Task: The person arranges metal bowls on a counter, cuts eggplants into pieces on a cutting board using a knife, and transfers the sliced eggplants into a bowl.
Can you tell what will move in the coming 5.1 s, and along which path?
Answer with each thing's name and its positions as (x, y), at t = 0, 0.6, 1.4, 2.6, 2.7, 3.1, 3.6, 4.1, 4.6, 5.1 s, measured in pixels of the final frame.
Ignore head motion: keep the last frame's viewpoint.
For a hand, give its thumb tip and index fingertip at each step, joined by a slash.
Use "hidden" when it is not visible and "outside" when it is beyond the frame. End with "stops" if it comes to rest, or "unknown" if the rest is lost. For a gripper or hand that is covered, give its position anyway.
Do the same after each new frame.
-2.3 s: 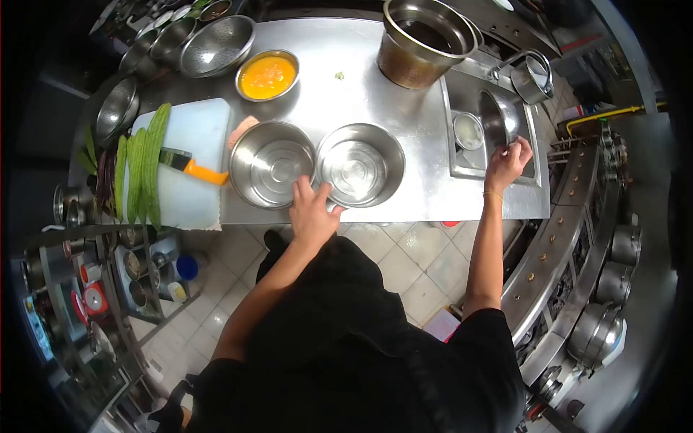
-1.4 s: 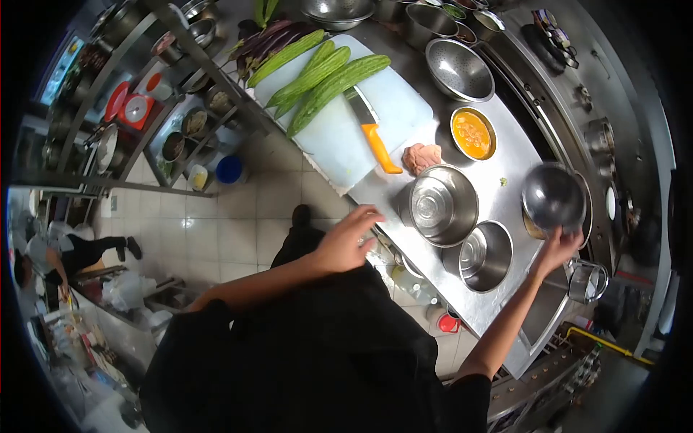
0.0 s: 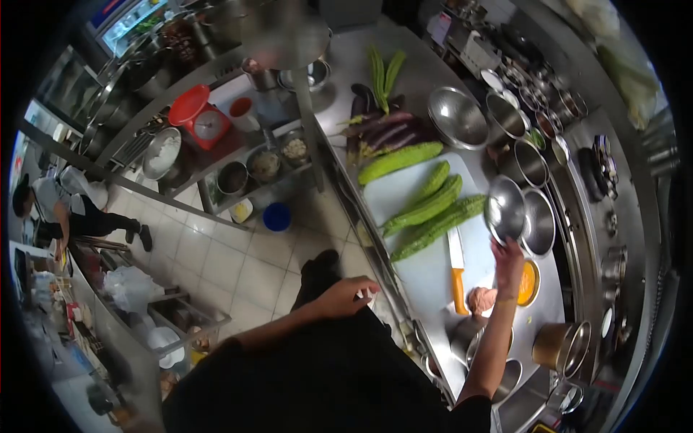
deep steel pot: (472, 341) (472, 341) (472, 341) (472, 341) (472, 341) (505, 356) (514, 363) stops
deep steel pot: (507, 381) (507, 381) (507, 381) (507, 381) (507, 381) (517, 391) stops
small shallow steel bowl: (505, 210) (311, 71) (332, 81) (318, 72) stops
round steel mixing bowl: hidden hidden hidden (481, 261) (464, 311) (448, 350) (491, 331) stops
orange-handled knife: (457, 266) (457, 266) (457, 266) (457, 266) (457, 266) (457, 266) (457, 266) (450, 268) (435, 309) (410, 224)
large green bitter gourd: (439, 226) (439, 226) (439, 226) (439, 226) (439, 226) (439, 226) (439, 226) (439, 226) (439, 226) (439, 195)
green bitter gourd: (429, 186) (429, 186) (429, 186) (429, 186) (429, 186) (429, 186) (429, 186) (429, 186) (435, 172) (424, 163)
green bitter gourd: (428, 208) (428, 208) (428, 208) (428, 208) (428, 208) (428, 208) (428, 208) (428, 208) (436, 191) (432, 174)
left hand: (370, 297)/(376, 288) (267, 101)/(271, 98) (282, 74)/(280, 75) (454, 248)/(460, 238) (444, 294)/(454, 285) (429, 343)/(438, 331) (416, 309)/(419, 303) (409, 219)/(418, 193) (423, 182)/(427, 155) (383, 124)/(392, 107)
right hand: (509, 240)/(504, 233) (344, 72)/(342, 75) (336, 87)/(338, 91) (471, 365)/(491, 363) (466, 378)/(488, 375) (484, 377)/(498, 380) (480, 368)/(494, 363) (455, 280)/(459, 261) (409, 334)/(431, 321) (394, 224)/(417, 220)

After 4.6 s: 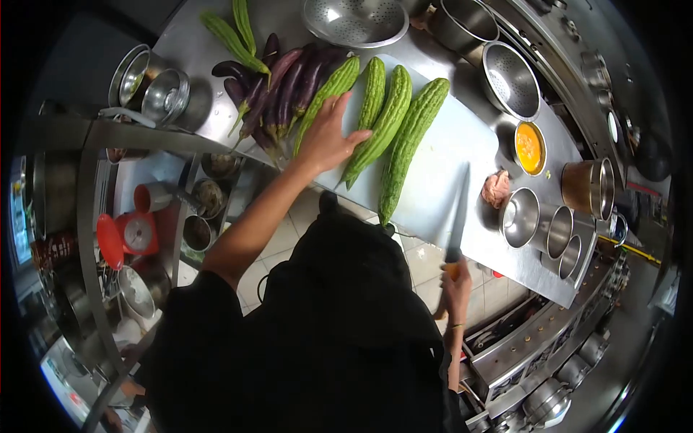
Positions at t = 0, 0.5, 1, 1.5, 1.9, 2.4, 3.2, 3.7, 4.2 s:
orange-handled knife: (457, 233) (373, 178) (467, 213) (509, 270) (520, 265) (531, 274) (521, 271) (517, 269) (528, 259)
slender purple eggplant: hidden hidden (267, 77) (400, 158) (444, 180) (441, 181) (441, 179) (449, 179) (449, 181)
large green bitter gourd: (408, 143) (392, 120) stops
green bitter gourd: (370, 100) (351, 96) stops
green bitter gourd: (387, 121) (368, 101) stops
left hand: (368, 133)/(350, 94) (272, 89)/(267, 62) (276, 98)/(276, 55) (390, 185)/(407, 135) (444, 185)/(458, 173) (445, 184)/(452, 174) (446, 184)/(454, 174) (452, 184)/(464, 178) (452, 185)/(463, 178)
right hand: (447, 275)/(460, 250) (367, 196)/(387, 171) (429, 227)/(438, 195) (458, 267)/(459, 258) (474, 250)/(477, 244) (477, 257)/(491, 241) (472, 290)/(482, 275) (468, 253)/(460, 254) (476, 232)/(469, 234)

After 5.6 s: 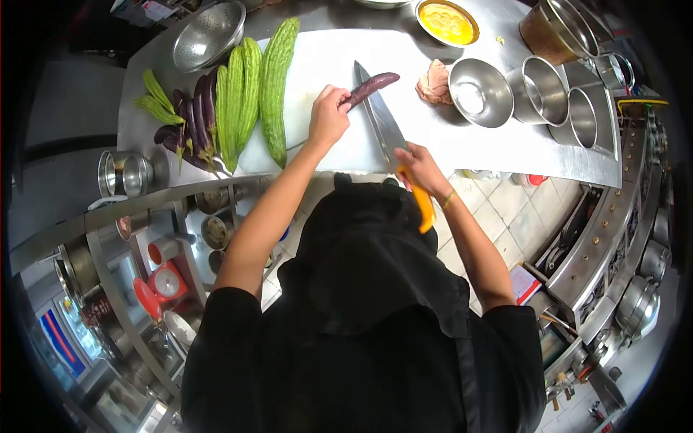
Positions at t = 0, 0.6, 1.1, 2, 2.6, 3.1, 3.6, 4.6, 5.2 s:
orange-handled knife: (392, 141) (391, 116) (371, 128) (435, 162) (392, 153) (450, 152) (437, 165) (432, 127) (432, 138)
slender purple eggplant: (353, 97) (361, 75) (358, 72) (358, 67) (360, 69) (366, 68) (360, 98) (357, 92) (356, 92)
left hand: (347, 106)/(349, 95) (339, 96)/(340, 86) (336, 94)/(339, 86) (339, 98)/(338, 83) (330, 110)/(327, 98) (376, 75)/(370, 59) (393, 96)/(396, 82) (393, 80)/(395, 76) (394, 83)/(395, 76)
right hand: (398, 151)/(397, 159) (393, 122)/(394, 131) (378, 136)/(380, 144) (446, 188)/(447, 190) (415, 181)/(413, 168) (456, 180)/(458, 176) (439, 184)/(436, 182) (435, 140)/(429, 135) (433, 150)/(429, 147)

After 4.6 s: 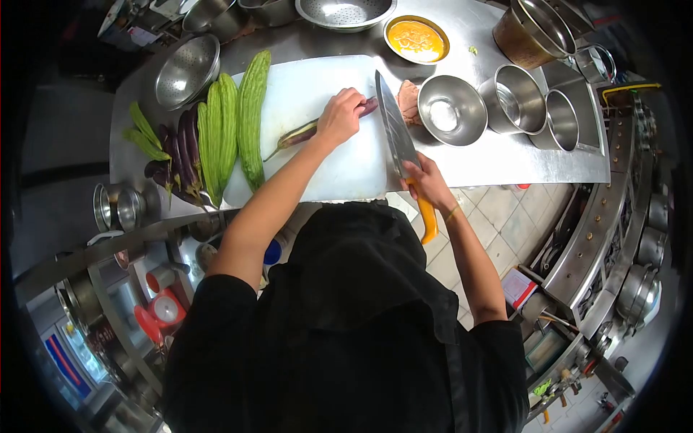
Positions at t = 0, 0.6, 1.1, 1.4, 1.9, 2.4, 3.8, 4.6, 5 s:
orange-handled knife: (403, 152) (403, 164) (391, 142) (390, 166) (391, 149) (371, 143) (357, 171) (358, 170) (393, 212)
slender purple eggplant: (327, 123) (327, 124) (329, 125) (326, 123) (345, 118) (347, 118) (357, 119) (362, 109) (358, 111)
left hand: (362, 108)/(363, 104) (363, 111)/(364, 104) (365, 113)/(366, 107) (361, 111)/(362, 102) (353, 118)/(352, 111) (347, 120)/(348, 111) (324, 130)/(325, 123) (322, 137)/(321, 131) (318, 138)/(318, 128)
right hand: (406, 165)/(400, 160) (403, 176)/(400, 172) (394, 156)/(389, 153) (393, 177)/(389, 176) (394, 159)/(389, 158) (372, 152)/(370, 155) (358, 182)/(357, 182) (361, 181)/(359, 180) (402, 233)/(402, 226)

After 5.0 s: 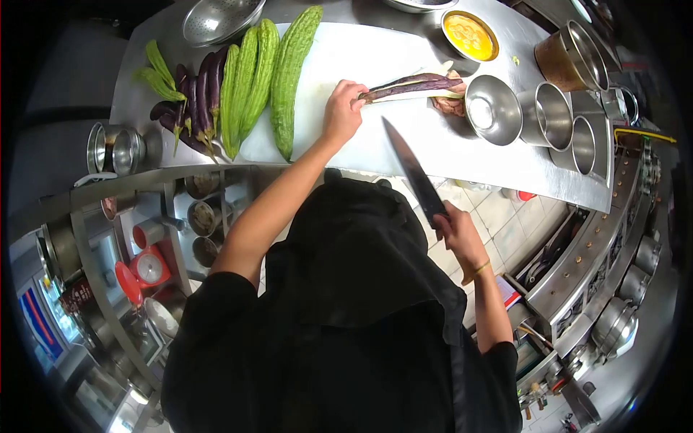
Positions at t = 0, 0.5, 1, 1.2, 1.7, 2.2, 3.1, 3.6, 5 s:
orange-handled knife: (426, 195) (405, 152) (503, 189) (523, 211) (457, 170) (400, 116) (414, 140) (410, 133) (458, 158)
slender purple eggplant: (409, 87) (414, 85) (415, 85) (416, 88) (365, 94) (359, 94) (356, 96) (357, 98) (380, 88)
eggplant stem: hidden (357, 100) (449, 99) (483, 102) stops
left hand: (361, 104)/(365, 93) (364, 105)/(365, 96) (459, 117)/(462, 102) (444, 98)/(443, 59) (366, 107)/(367, 84) (356, 110)/(362, 95) (342, 115)/(344, 97) (357, 111)/(359, 90) (364, 98)/(375, 89)
right hand: (433, 217)/(432, 210) (416, 177)/(418, 166) (496, 206)/(495, 202) (512, 231)/(511, 230) (460, 198)/(462, 192) (411, 138)/(414, 128) (424, 164)/(430, 155) (421, 155)/(425, 145) (454, 179)/(454, 173)

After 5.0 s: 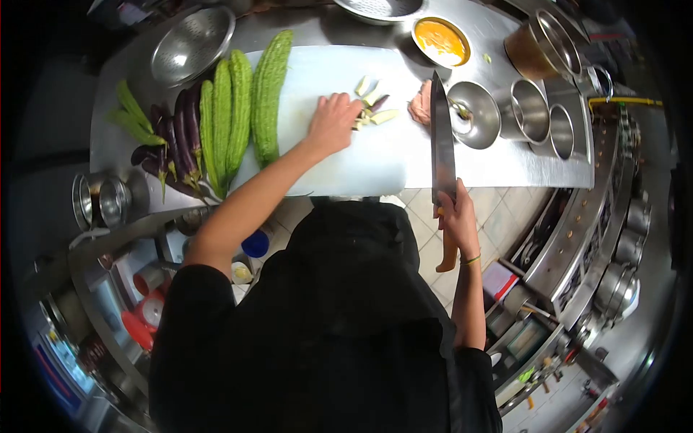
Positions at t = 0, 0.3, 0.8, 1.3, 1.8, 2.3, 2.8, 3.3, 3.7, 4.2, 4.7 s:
deep steel pot: (525, 111) (525, 111) (525, 111) (525, 111) (524, 112) (498, 195) (459, 161) stops
orange-handled knife: (444, 173) (457, 192) (490, 201) (537, 212) (548, 232) (549, 185) (500, 115) (542, 141) (387, 158) (404, 196) (401, 197)
slender purple eggplant: (360, 110) (358, 87) (389, 101) (514, 89) (532, 123) (502, 200) (457, 165) (451, 158) stops
purple eggplant: hidden hidden hidden hidden hidden hidden (197, 124) (197, 124) (194, 121) (189, 108) (337, 126)
left hand: (345, 123)/(355, 113) (347, 88)/(348, 61) (382, 109)/(389, 90) (507, 100)/(513, 79) (513, 143)/(512, 125) (480, 227)/(486, 222) (442, 203)/(447, 199) (202, 150)/(185, 135) (196, 115)/(185, 107) (197, 111)/(192, 93) (344, 133)/(344, 118)
right hand: (442, 194)/(442, 187) (454, 212)/(454, 205) (494, 226)/(497, 221) (531, 237)/(532, 230) (540, 254)/(540, 248) (547, 208)/(550, 196) (521, 130)/(513, 120) (549, 175)/(547, 162) (394, 190)/(394, 178) (400, 222)/(402, 216) (400, 199)/(396, 202)

